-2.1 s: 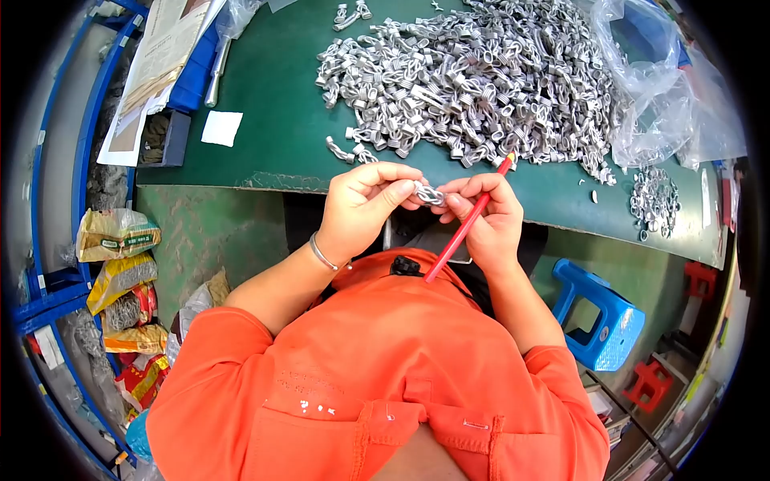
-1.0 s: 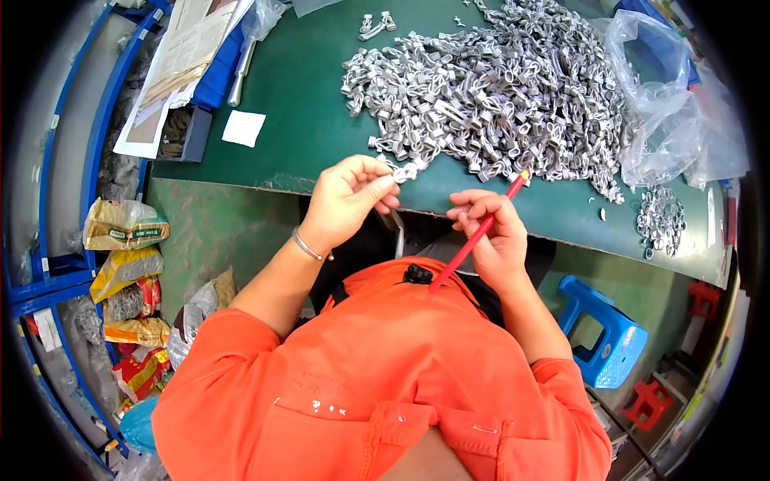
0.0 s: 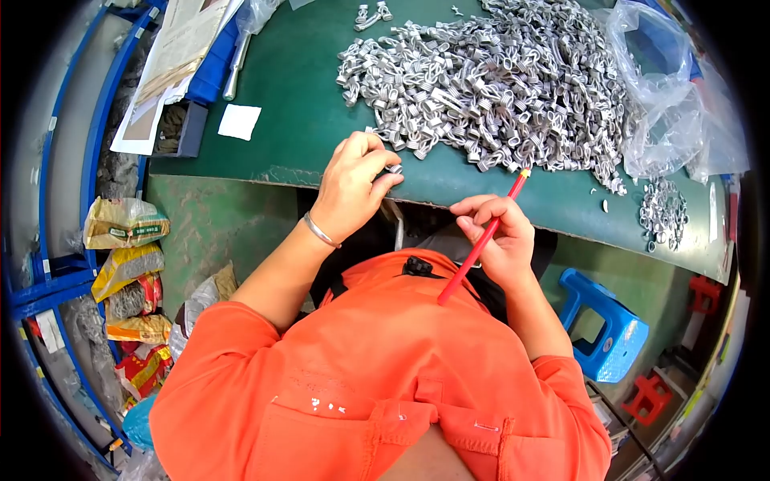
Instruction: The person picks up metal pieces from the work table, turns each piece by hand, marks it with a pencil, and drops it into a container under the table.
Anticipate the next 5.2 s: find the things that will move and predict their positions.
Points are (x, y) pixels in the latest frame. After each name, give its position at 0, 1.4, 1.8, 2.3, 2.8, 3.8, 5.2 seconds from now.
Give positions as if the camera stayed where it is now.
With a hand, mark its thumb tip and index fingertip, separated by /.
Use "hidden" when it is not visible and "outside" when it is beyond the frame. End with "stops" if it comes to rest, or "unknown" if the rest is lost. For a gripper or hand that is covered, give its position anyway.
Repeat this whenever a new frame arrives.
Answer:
red pencil: (484, 237) (528, 258) (522, 256) (538, 252) (521, 216) (674, 165) (493, 220)
knot-shaped metal piece: (392, 170) (450, 197) (448, 198) (450, 190) (463, 188) (674, 131) hidden
left hand: (391, 172)/(392, 158) (426, 209)/(428, 195) (425, 210)/(427, 198) (425, 202)/(425, 188) (428, 194)/(433, 182) (408, 173)/(411, 168) (419, 175)/(428, 173)
right hand: (460, 221)/(477, 224) (501, 224)/(495, 224) (488, 220)/(486, 222) (509, 223)/(496, 227) (491, 179)/(488, 173) (671, 141)/(681, 147) (467, 200)/(479, 191)

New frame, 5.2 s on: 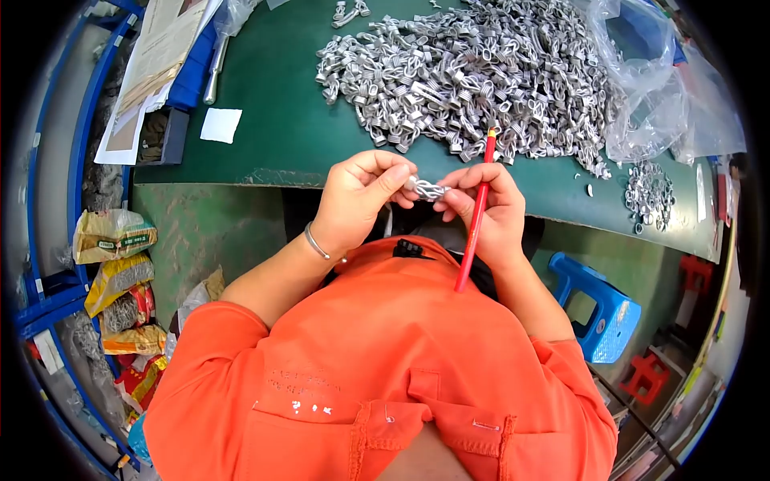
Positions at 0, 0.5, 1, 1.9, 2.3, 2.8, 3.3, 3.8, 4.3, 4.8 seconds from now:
red pencil: (478, 210) (498, 225) (492, 184) (497, 209) (494, 215) (508, 184) (508, 161) (501, 222) (502, 237) (504, 190)
knot-shaped metal piece: (427, 189) (451, 202) hidden hidden hidden hidden hidden hidden hidden hidden
knot-shaped metal piece: hidden hidden (470, 155) (449, 189) (450, 196) hidden hidden hidden hidden hidden
knot-shaped metal piece: hidden hidden hidden hidden hidden hidden (495, 152) (454, 192) (459, 203) hidden
left hand: (402, 169)/(410, 167) (424, 210)/(429, 190) (424, 220)/(431, 203) (427, 200)/(429, 182) (426, 206)/(430, 189) (422, 219)/(429, 196) (425, 216)/(434, 198) (438, 199)/(444, 178) (437, 210)/(444, 187) (429, 220)/(435, 194)
right hand: (451, 191)/(462, 182) (461, 218)/(501, 196) (485, 175)/(487, 171) (477, 183)/(489, 180) (461, 205)/(489, 197) (492, 169)/(505, 173) (500, 153)/(505, 149) (479, 193)/(497, 193) (468, 223)/(505, 220) (493, 173)/(506, 176)

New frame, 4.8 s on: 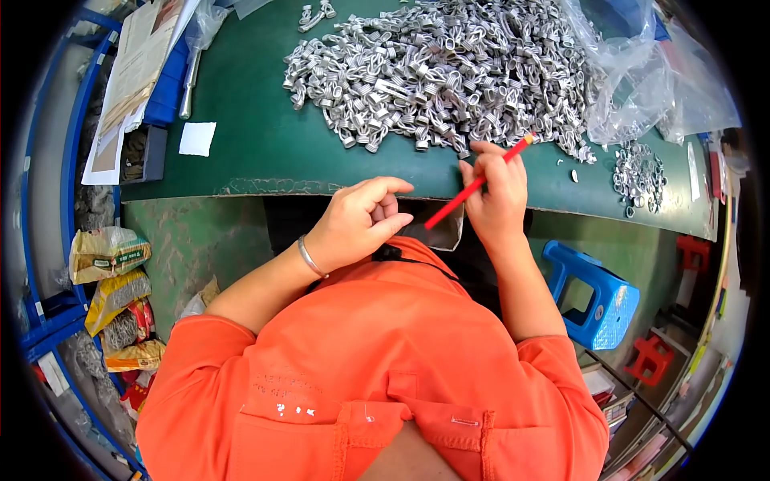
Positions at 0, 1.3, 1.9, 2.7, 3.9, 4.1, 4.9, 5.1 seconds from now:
red pencil: (479, 182) (483, 226) (469, 167) (467, 214) (489, 165) (471, 194) (463, 224) (475, 178)
knot-shaped metal piece: (462, 149) (431, 202) hidden hidden hidden hidden hidden hidden
knot-shaped metal piece: hidden hidden hidden hidden (448, 134) (426, 172) (420, 209) hidden
left hand: (403, 218)/(406, 192) (410, 208)/(414, 192) (401, 215)/(407, 204) (411, 199)/(413, 174) (407, 198)/(407, 166) (406, 185)/(408, 158) (403, 216)/(406, 202) (405, 217)/(409, 204)
right hand: (467, 165)/(480, 167) (437, 216)/(480, 203) (467, 164)/(465, 155) (445, 194)/(464, 191) (465, 144)/(490, 145) (445, 176)/(473, 173) (428, 220)/(460, 217) (454, 168)/(468, 168)

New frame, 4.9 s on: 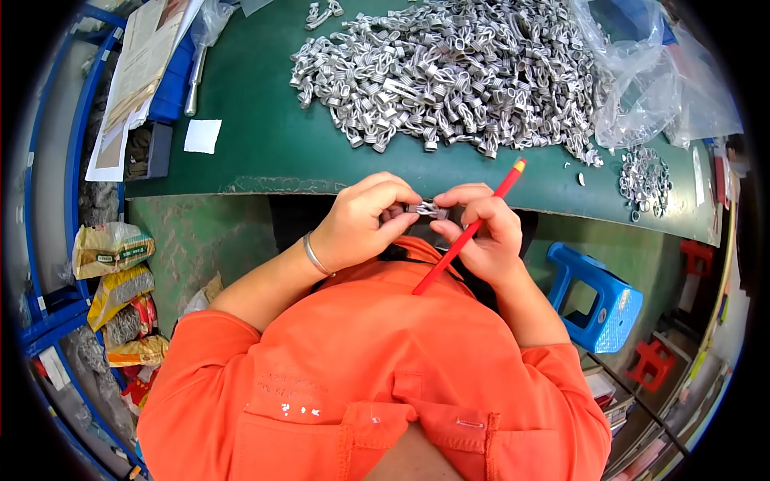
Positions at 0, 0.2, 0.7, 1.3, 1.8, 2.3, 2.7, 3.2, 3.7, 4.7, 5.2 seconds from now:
red pencil: (470, 226) (482, 180) (477, 184) (472, 216) (481, 222) (504, 170) (486, 211) (483, 218) (483, 217) (501, 170) (494, 214)
knot-shaped metal piece: hidden hidden (460, 156) (426, 198) (437, 206) hidden hidden hidden hidden hidden hidden
knot-shaped metal piece: hidden hidden hidden hidden hidden (503, 157) (448, 185) (438, 197) (436, 194) hidden hidden
knot-shaped metal piece: hidden hidden hidden hidden (487, 143) (487, 143) (487, 143) (487, 143) (487, 143) (493, 144) (440, 185)
left hand: (409, 217)/(413, 203) (412, 218)/(416, 206) (407, 213)/(415, 188) (407, 198)/(412, 184) (414, 211)/(420, 192) (411, 217)/(416, 207) (421, 199)/(426, 175) (417, 209)/(423, 187) (409, 204)/(416, 183) (408, 220)/(418, 209) (419, 204)/(426, 167)
right hand: (436, 221)/(468, 220) (462, 170)/(476, 170) (456, 172)/(472, 171) (440, 213)/(462, 193) (437, 218)/(478, 205) (485, 155)/(510, 157) (454, 189)/(483, 200) (461, 196)/(481, 194) (452, 206)/(485, 200) (486, 152)/(504, 153) (463, 189)/(481, 190)

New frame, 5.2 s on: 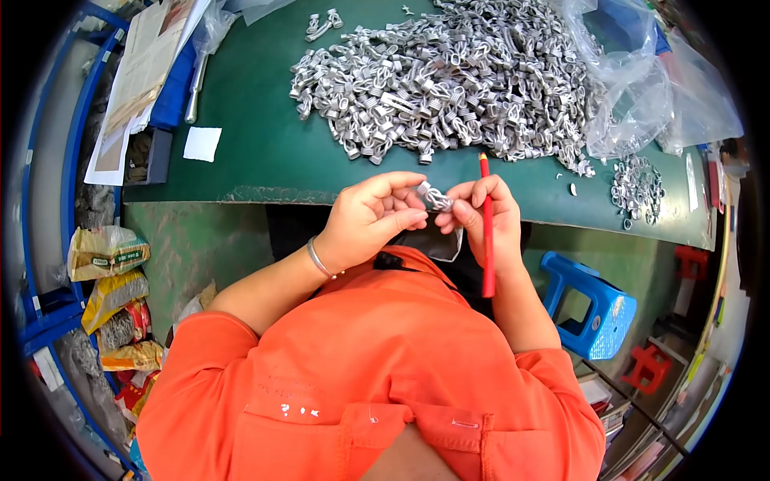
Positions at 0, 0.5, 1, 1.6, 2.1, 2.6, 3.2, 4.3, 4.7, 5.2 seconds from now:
red pencil: (487, 225) (476, 223) (481, 180) (473, 220) (478, 217) (469, 179) (476, 229) (456, 272) (461, 184) (457, 255)
knot-shaped metal piece: (434, 197) (412, 223) hidden hidden hidden hidden hidden hidden hidden hidden
knot-shaped metal piece: hidden hidden (457, 146) (423, 204) (414, 224) hidden hidden hidden hidden hidden
knot-shaped metal piece: hidden hidden hidden hidden hidden (447, 157) (438, 204) hidden hidden hidden
knot-shaped metal piece: hidden hidden hidden hidden hidden hidden (434, 159) (434, 159) (436, 164) (418, 232)
left hand: (414, 215)/(422, 179) (402, 230)/(412, 214) (407, 227)/(415, 205) (406, 213)/(408, 191) (400, 221)/(406, 206) (400, 211)/(406, 200) (428, 213)/(429, 195) (404, 249)/(407, 247) (402, 251)/(402, 240) (409, 247)/(406, 215)
right hand: (457, 200)/(475, 201) (446, 214)/(472, 216) (464, 157)/(477, 163) (445, 203)/(466, 196) (448, 196)/(472, 202) (453, 158)/(468, 163) (445, 212)/(472, 216) (429, 253)/(454, 258) (448, 172)/(453, 167) (431, 238)/(452, 242)

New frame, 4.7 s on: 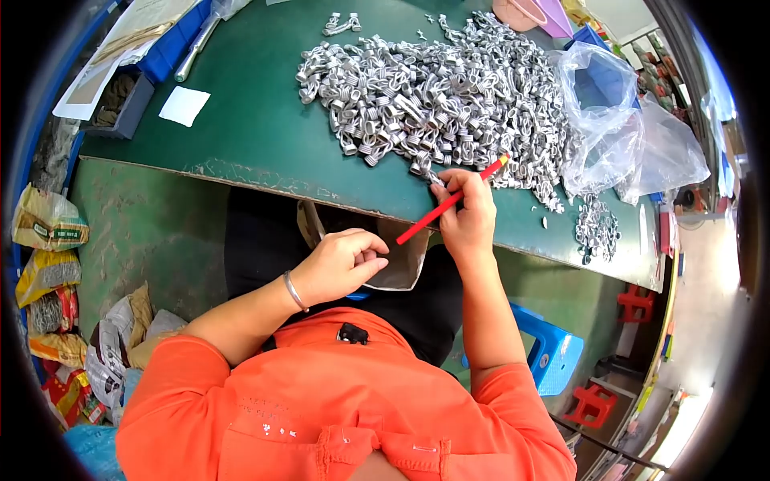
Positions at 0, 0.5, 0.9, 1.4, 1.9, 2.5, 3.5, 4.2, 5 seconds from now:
red pencil: (452, 200) (452, 265) (442, 194) (438, 182) (466, 243) (463, 253) (459, 231) (458, 251) (465, 229)
knot-shaped metal piece: (431, 177) (416, 236) hidden hidden hidden hidden hidden hidden hidden
knot-shaped metal piece: hidden (419, 162) (419, 162) (430, 165) (430, 212) (424, 225) hidden hidden hidden
knot-shaped metal piece: hidden hidden hidden hidden hidden hidden (416, 194) (416, 220) hidden
left hand: (381, 263)/(383, 252) (407, 250)/(410, 214) (381, 251)/(386, 239) (386, 212)/(394, 206) (413, 216)/(418, 194) (403, 232)/(406, 215) (401, 202)/(403, 179) (394, 222)/(398, 210) (390, 203)/(402, 178)
right hand: (440, 187)/(449, 181) (425, 246)/(448, 251) (414, 180)/(442, 176) (417, 173)/(440, 170) (445, 212)/(462, 218) (424, 241)/(461, 240) (438, 199)/(454, 207) (421, 230)/(454, 242) (449, 195)/(466, 206)

